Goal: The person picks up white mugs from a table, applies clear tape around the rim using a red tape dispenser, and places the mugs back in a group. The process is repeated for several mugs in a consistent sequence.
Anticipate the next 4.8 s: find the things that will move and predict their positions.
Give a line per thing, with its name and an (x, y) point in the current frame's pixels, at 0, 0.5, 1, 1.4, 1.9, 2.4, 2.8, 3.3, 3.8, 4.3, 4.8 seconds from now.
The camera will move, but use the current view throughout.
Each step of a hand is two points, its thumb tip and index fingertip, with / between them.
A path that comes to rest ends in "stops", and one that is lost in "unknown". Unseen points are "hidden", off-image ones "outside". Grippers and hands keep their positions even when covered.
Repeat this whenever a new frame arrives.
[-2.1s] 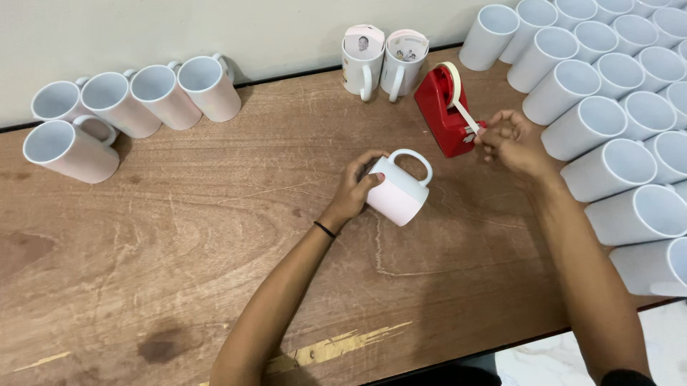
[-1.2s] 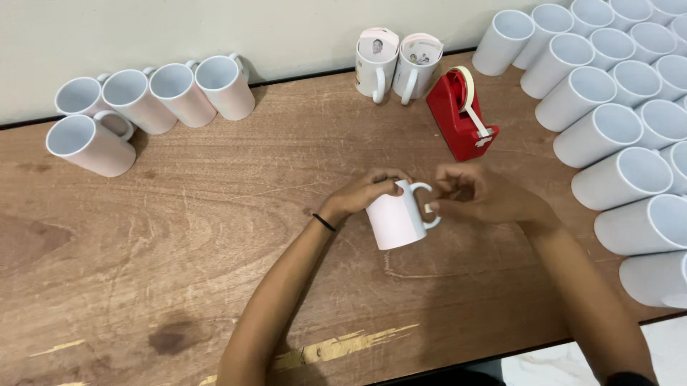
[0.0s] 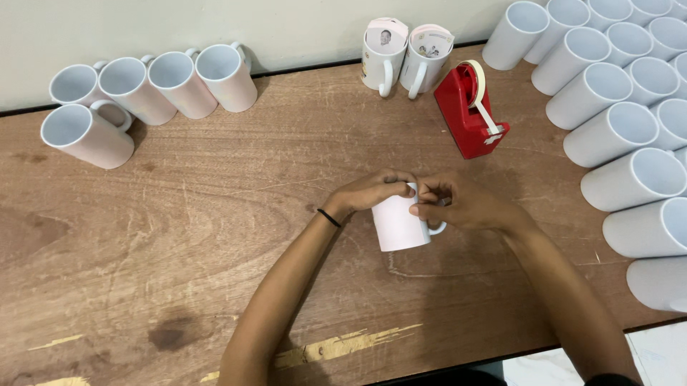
white mug wrapped in pink paper: (400, 220) (400, 220) (402, 220) (402, 220) (401, 221) (400, 221) (400, 221) (401, 223) (414, 219) (435, 228) (438, 244)
left hand: (413, 189)/(427, 191) (415, 191)/(427, 190) (416, 192)/(428, 191) (417, 192)/(427, 194) (413, 190)/(421, 193) (413, 191)/(425, 193) (412, 191)/(423, 193) (413, 191)/(423, 194) (425, 174)/(420, 192) (453, 252)/(432, 189) (434, 278)/(436, 212)
right hand: (410, 214)/(437, 207) (412, 214)/(440, 206) (415, 209)/(442, 190) (419, 214)/(420, 189) (403, 208)/(416, 182) (420, 208)/(419, 183) (417, 217)/(418, 184) (424, 203)/(423, 183) (408, 223)/(411, 182) (434, 255)/(422, 192) (427, 274)/(445, 210)

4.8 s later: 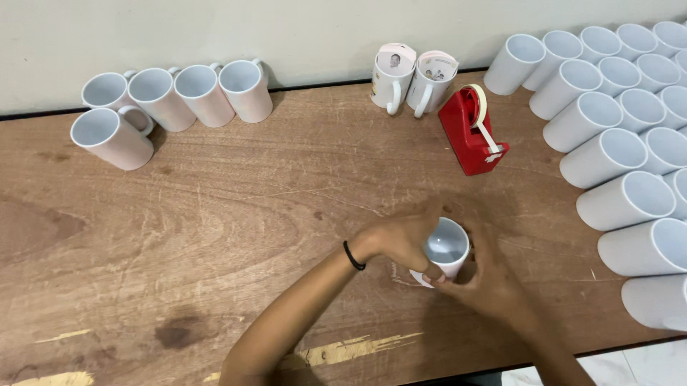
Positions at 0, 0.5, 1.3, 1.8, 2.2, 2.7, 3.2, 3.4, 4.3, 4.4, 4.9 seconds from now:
white mug wrapped in pink paper: (442, 251) (370, 212) outside outside outside outside outside outside outside outside (19, 294)
left hand: (439, 282)/(440, 221) (363, 244)/(378, 153) (171, 162)/(136, 139) (164, 153)/(135, 141) (163, 151)/(129, 142) (165, 150)/(131, 141) (155, 152)/(128, 139) (156, 153)/(129, 140) (167, 149)/(126, 139) (157, 144)/(114, 143) (215, 141)/(209, 139)
right hand: (431, 280)/(449, 219) (367, 248)/(397, 175) (143, 159)/(155, 104) (149, 153)/(163, 112) (142, 153)/(162, 110) (143, 153)/(170, 114) (145, 154)/(169, 115) (145, 155)/(169, 115) (148, 152)/(170, 114) (145, 146)/(171, 112) (213, 126)/(215, 131)

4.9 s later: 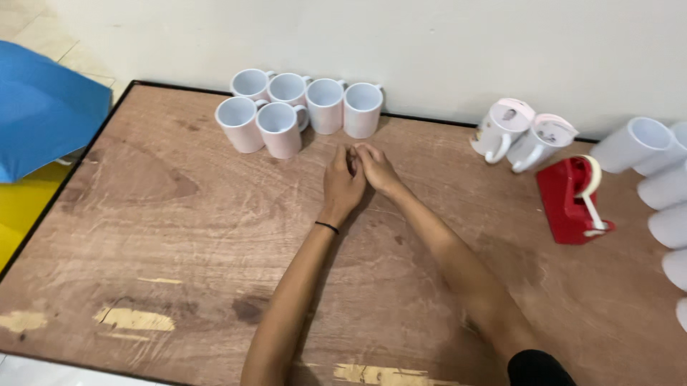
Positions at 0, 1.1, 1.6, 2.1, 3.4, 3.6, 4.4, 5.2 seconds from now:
white mug: (631, 145) (559, 122) (574, 155) (589, 152) (575, 257) (555, 250) (562, 267) (553, 271)
printed pink paper strip: hidden hidden hidden hidden hidden hidden (608, 156) (664, 158)
left hand: (360, 160)/(356, 157) (535, 137)/(543, 119) (542, 170)/(548, 156) (540, 164)/(559, 155) (545, 221)/(537, 238) (525, 223)/(526, 241) (535, 240)/(535, 262) (525, 255)/(519, 269)
right hand: (354, 144)/(349, 147) (559, 168)/(574, 147) (543, 181)/(591, 161) (559, 174)/(609, 159) (543, 289)/(560, 248) (626, 201)/(643, 186) (629, 158)/(625, 162) outside

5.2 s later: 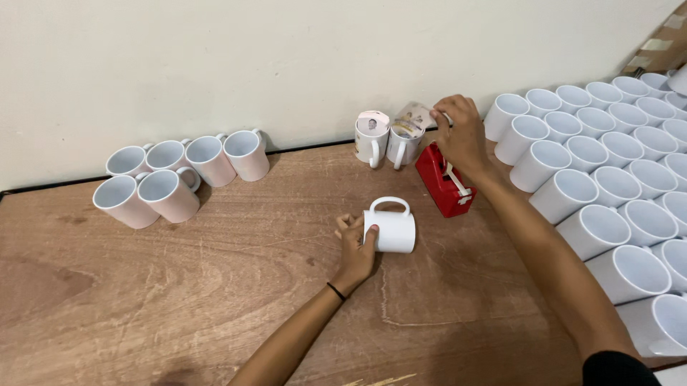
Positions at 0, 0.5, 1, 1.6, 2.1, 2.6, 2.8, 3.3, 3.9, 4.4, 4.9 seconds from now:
white mug: (391, 231) (396, 244) (400, 252) (397, 239) (401, 247) (396, 247) (397, 248) (399, 248) (406, 240) stops
printed pink paper strip: (416, 116) (411, 213) (412, 221) (402, 229) (402, 242) (397, 240) (398, 239) (401, 236) (407, 229) stops
left hand: (374, 226)/(378, 240) (381, 256)/(380, 257) (384, 227)/(395, 230) (395, 235)/(404, 254) (396, 235)/(400, 258) (384, 223)/(397, 239) (386, 221)/(401, 240) (387, 218)/(402, 241) (391, 233)/(391, 208) stops
right hand: (435, 110)/(433, 115) (425, 214)/(424, 210) (426, 223)/(424, 220) (395, 263)/(392, 248) (409, 255)/(404, 229) (408, 256)/(404, 225) (412, 248)/(405, 225) (413, 243)/(403, 225) (420, 237)/(412, 215) stops

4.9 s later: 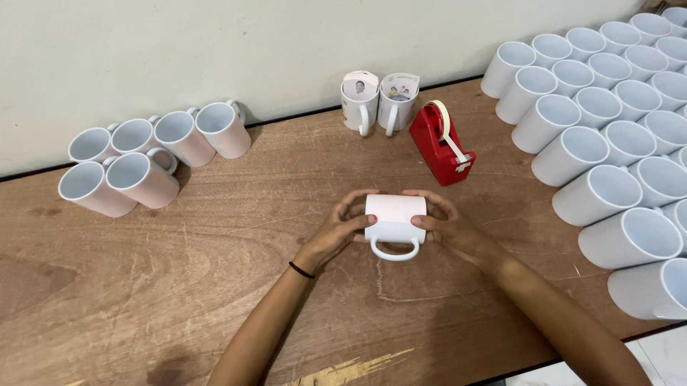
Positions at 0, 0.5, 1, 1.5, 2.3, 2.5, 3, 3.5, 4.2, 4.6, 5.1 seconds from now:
printed pink paper strip: (396, 209) (394, 212) (394, 213) (395, 213) (398, 218) stops
small piece of tape: hidden hidden hidden hidden hidden hidden (464, 151) (464, 167) stops
left hand: (379, 218)/(379, 189) (379, 224)/(378, 193) (379, 224)/(378, 194) (379, 226)/(377, 194) (382, 232)/(378, 195) stops
right hand: (409, 219)/(401, 190) (408, 223)/(401, 194) (407, 224)/(400, 194) (407, 225)/(401, 194) (467, 155)/(471, 146) (457, 150)/(457, 153) (467, 155)/(467, 152) (465, 167)/(478, 158) (466, 165)/(488, 150) (466, 164)/(482, 162) (465, 167)/(481, 164)

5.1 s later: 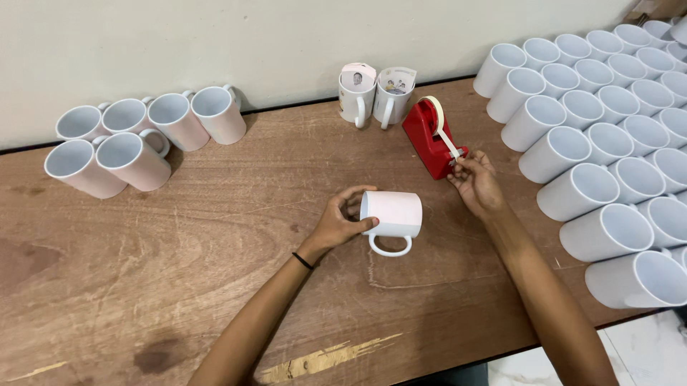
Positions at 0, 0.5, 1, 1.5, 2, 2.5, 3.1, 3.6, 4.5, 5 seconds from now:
small piece of tape: (458, 159) (453, 166) (406, 213) (402, 216) (399, 215) hidden hidden hidden hidden hidden
right hand: (457, 160)/(472, 158) (453, 165)/(467, 165) (407, 212)/(423, 220) (400, 213)/(419, 222) (396, 216)/(420, 228) (404, 223)/(426, 238) (395, 221)/(418, 180) (395, 217)/(425, 176) (404, 215)/(420, 184) (398, 220)/(418, 180)

